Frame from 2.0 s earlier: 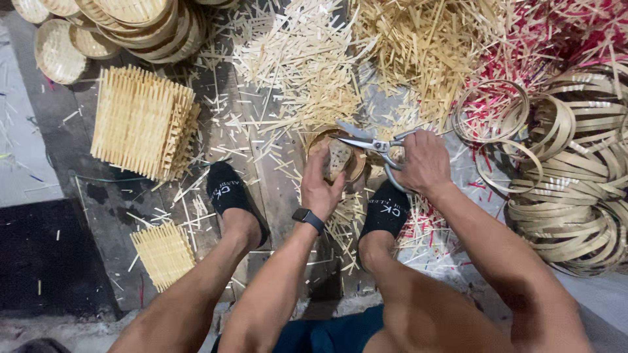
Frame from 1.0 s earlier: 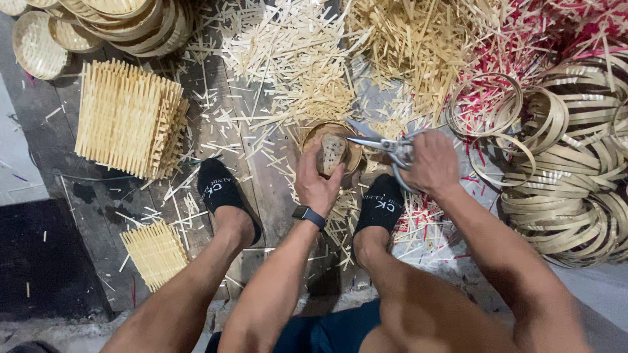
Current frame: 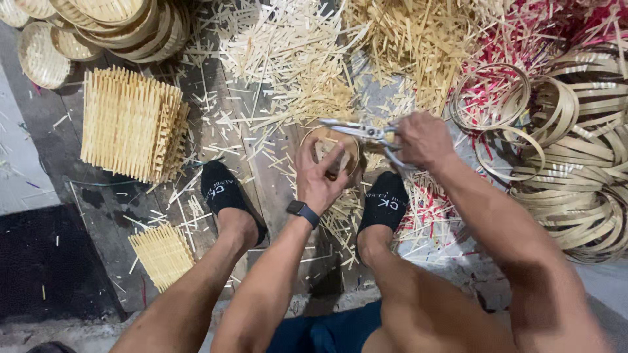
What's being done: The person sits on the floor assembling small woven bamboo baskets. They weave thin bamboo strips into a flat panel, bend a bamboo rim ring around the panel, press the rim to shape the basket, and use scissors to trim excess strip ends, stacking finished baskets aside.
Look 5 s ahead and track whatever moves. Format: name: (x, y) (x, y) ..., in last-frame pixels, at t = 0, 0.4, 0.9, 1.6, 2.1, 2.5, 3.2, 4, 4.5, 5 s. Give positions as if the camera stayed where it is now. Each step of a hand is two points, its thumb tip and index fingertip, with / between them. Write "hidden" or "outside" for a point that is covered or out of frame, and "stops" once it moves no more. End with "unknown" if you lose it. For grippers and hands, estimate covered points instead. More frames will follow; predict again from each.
metal scissors: (376, 133) (378, 137) (410, 110) (405, 97) stops
round wooden mold with handle: (331, 154) (332, 156) (331, 160) (344, 171) (337, 170) (337, 169) (343, 161) (359, 150) (330, 144) (319, 145)
small round bamboo basket: (331, 155) (332, 157) (330, 159) (343, 169) (336, 170) (336, 170) (329, 159) (258, 78) hidden hidden
woven bamboo panel: (128, 123) (128, 123) (128, 123) (128, 123) (128, 123) (128, 123) (128, 123) (128, 123) (128, 123) (123, 106)
left hand: (342, 172)/(342, 143) (333, 181)/(351, 161) (311, 138)/(306, 136) (333, 141)/(331, 136) (323, 181)/(326, 177) (321, 182)/(324, 175) (322, 163)/(320, 153) (196, 66)/(226, 57) (310, 132)/(309, 125) (161, 125)/(132, 122)
right hand: (396, 150)/(410, 142) (394, 145)/(408, 131) (407, 138)/(434, 118) (364, 150)/(366, 151) (358, 166)/(365, 171) (359, 172)/(363, 171) (341, 165)/(350, 156) (379, 151)/(363, 152) (365, 126)/(339, 130) (364, 149)/(359, 151)

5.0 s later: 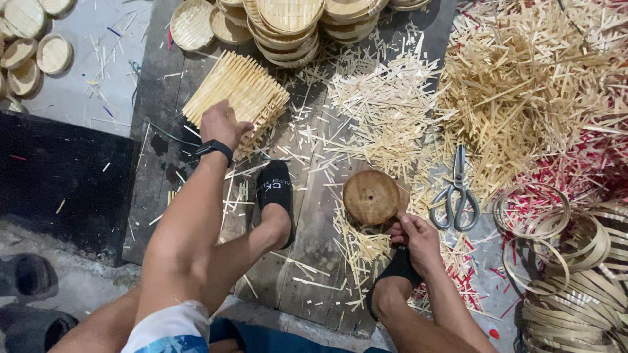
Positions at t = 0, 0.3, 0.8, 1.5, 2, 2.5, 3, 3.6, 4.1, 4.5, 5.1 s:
woven bamboo panel: (234, 98) (232, 96) (236, 101) (219, 89) (370, 205) (368, 205) (364, 205) (352, 204) (373, 192) stops
bamboo rim ring: (537, 264) (537, 264) (537, 264) (537, 264) (537, 264) (537, 264) (537, 264) (550, 290) (541, 285) (463, 318) (392, 286)
left hand: (251, 125)/(230, 112) (228, 109)/(228, 102) (255, 139)/(253, 131) (217, 115)/(217, 109) (362, 244)/(368, 228) (343, 200)/(331, 186) (350, 234)/(348, 232) (350, 243)/(350, 244) (416, 240)/(416, 248) (428, 211)/(425, 217) (379, 150)/(388, 201)
right hand: (405, 217)/(398, 217) (406, 217)/(397, 218) (405, 216)/(396, 217) (419, 211)/(408, 210) (395, 209)/(399, 208) (394, 211)/(399, 209) (391, 210)/(399, 207) (555, 291)/(578, 293) (511, 282)/(519, 277) (466, 264)/(473, 235) (386, 210)/(390, 202)

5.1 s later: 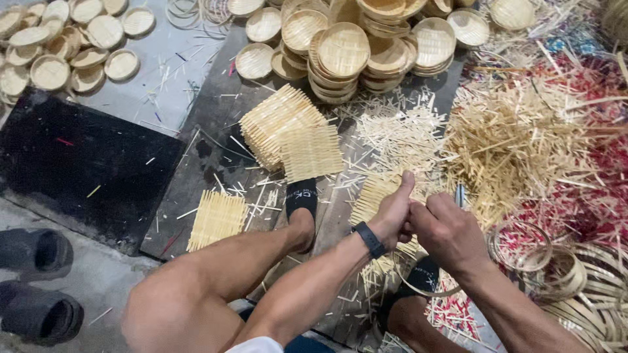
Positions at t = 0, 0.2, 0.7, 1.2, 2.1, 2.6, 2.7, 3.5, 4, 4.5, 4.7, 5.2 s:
metal scissors: (460, 201) (460, 201) (460, 201) (460, 201) (460, 201) (460, 201) (460, 201) (460, 201) (460, 201) (460, 201) (460, 201) (457, 217)
round wooden mold with handle: hidden hidden hidden hidden hidden hidden hidden hidden hidden (408, 211) (399, 208) (387, 223)
woven bamboo panel: (385, 208) (385, 208) (385, 208) (385, 208) (385, 208) (385, 208) (385, 208) (392, 213) (392, 214) (401, 217) (406, 227) (393, 221)
bamboo rim ring: (428, 257) (420, 222) (405, 213) (393, 221) (392, 213) (392, 211) (392, 211) (393, 214) (393, 217) (405, 214) (407, 224) (390, 224)
left hand: (407, 171)/(411, 212) (407, 170)/(415, 194) (394, 175)/(383, 188) (370, 201)/(367, 199) (369, 197)/(369, 195) (372, 199)/(370, 195) (373, 198)/(371, 194) (409, 191)/(409, 191) (412, 193)/(402, 196) (420, 204)/(420, 191) (398, 228)/(406, 225) (403, 247)/(399, 213)
right hand: (412, 216)/(416, 209) (415, 202)/(426, 185) (442, 192)/(427, 203) (415, 223)/(418, 223) (413, 218)/(417, 217) (416, 218)/(420, 216) (415, 214)/(418, 211) (388, 235)/(377, 241) (415, 218)/(419, 223) (492, 213)/(503, 215) (503, 235)/(512, 233) (448, 250)/(470, 249)

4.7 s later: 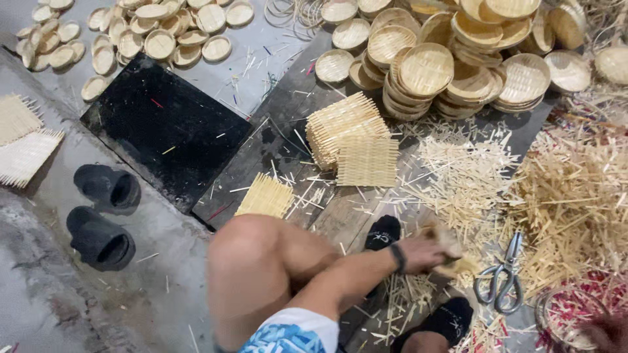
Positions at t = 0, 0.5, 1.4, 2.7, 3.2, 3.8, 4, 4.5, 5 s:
metal scissors: (508, 266) (507, 273) (506, 305) (482, 291) (489, 291) (482, 286) (476, 288) (481, 292) (477, 284)
round wooden mold with handle: (444, 245) (429, 256) (440, 262) (434, 265) (437, 266) (434, 261) stops
woven bamboo panel: (451, 266) (434, 259) (455, 261) (449, 265) (451, 266) (448, 261) stops
bamboo rim ring: (451, 264) (428, 261) (440, 262) (434, 265) (437, 266) (434, 261) stops
left hand: (438, 265)/(448, 265) (440, 286)/(444, 250) (436, 277)/(451, 249) (435, 289)/(447, 259) (431, 287)/(455, 276) (430, 283)/(437, 252) (432, 282)/(439, 247) (419, 281)/(443, 255) (432, 283)/(447, 267)
right hand: (559, 307)/(571, 309) (488, 305)/(514, 311) (481, 327)/(493, 326) (483, 311)/(496, 313) (479, 310)/(506, 313) (473, 308)/(498, 308) (475, 310)/(492, 315) (481, 309)/(496, 314) (475, 305)/(494, 305)

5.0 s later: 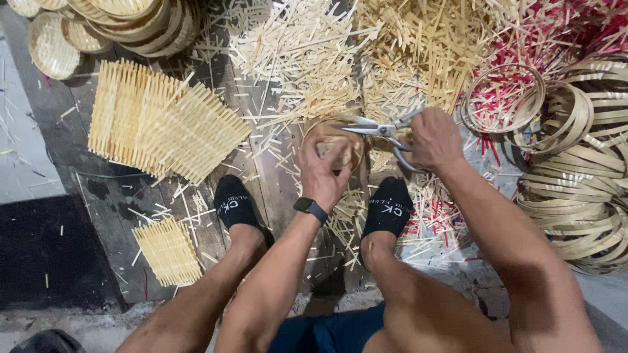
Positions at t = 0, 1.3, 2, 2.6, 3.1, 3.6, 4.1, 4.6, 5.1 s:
metal scissors: (385, 129) (416, 114) stops
round wooden mold with handle: (333, 147) (341, 164) (346, 152) (351, 156) (356, 166) (386, 164) (371, 173) (366, 169) (332, 156)
woven bamboo panel: (333, 147) (341, 163) (345, 154) (341, 145) (346, 154) (298, 145) (311, 146) hidden hidden
bamboo rim ring: (333, 147) (341, 163) (345, 154) (342, 145) (346, 154) (298, 145) (311, 146) hidden hidden
left hand: (347, 164)/(347, 140) (332, 136)/(327, 130) (317, 140)/(323, 140) (327, 167)/(328, 156) (338, 154)/(338, 142) (258, 141)/(276, 137) (283, 138)/(286, 137) (303, 112)/(302, 104) (254, 128)/(227, 124)
right hand: (401, 142)/(417, 128) (377, 156)/(379, 147) (370, 161)/(372, 169) (386, 151)/(371, 155) (349, 171)/(364, 156) (411, 164)/(390, 156) (385, 170)/(376, 165) (379, 164)/(372, 158) (350, 153)/(349, 143)

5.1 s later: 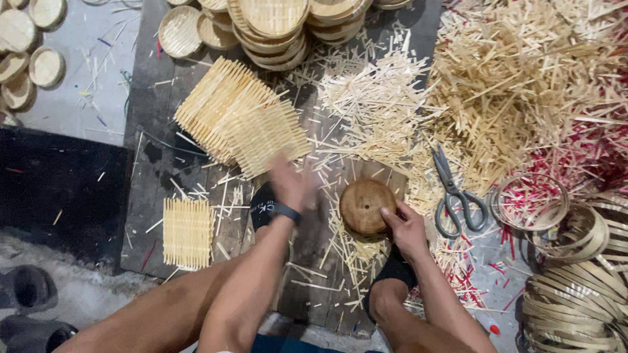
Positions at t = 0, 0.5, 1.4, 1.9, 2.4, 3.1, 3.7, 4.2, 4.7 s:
woven bamboo panel: (265, 138) (325, 159) (365, 211) (362, 212) (361, 213) (353, 215) (382, 236) stops
bamboo rim ring: (530, 201) (530, 201) (530, 201) (530, 201) (530, 201) (534, 217) (616, 238) outside (389, 208)
left hand: (311, 160)/(289, 148) (300, 175)/(299, 174) (353, 241)/(351, 240) (352, 241)/(346, 240) (350, 242)/(346, 238) (350, 258)/(349, 253) (427, 267)/(432, 251) (413, 197)/(427, 261) (335, 170)/(354, 187)
right hand: (384, 211)/(384, 201) (409, 209)/(400, 206) (387, 218)/(395, 219) (385, 219)/(395, 224) (385, 220)/(393, 223) (511, 238)/(516, 232) (627, 233)/(624, 213) (428, 304)/(443, 292) (442, 193)/(417, 189)

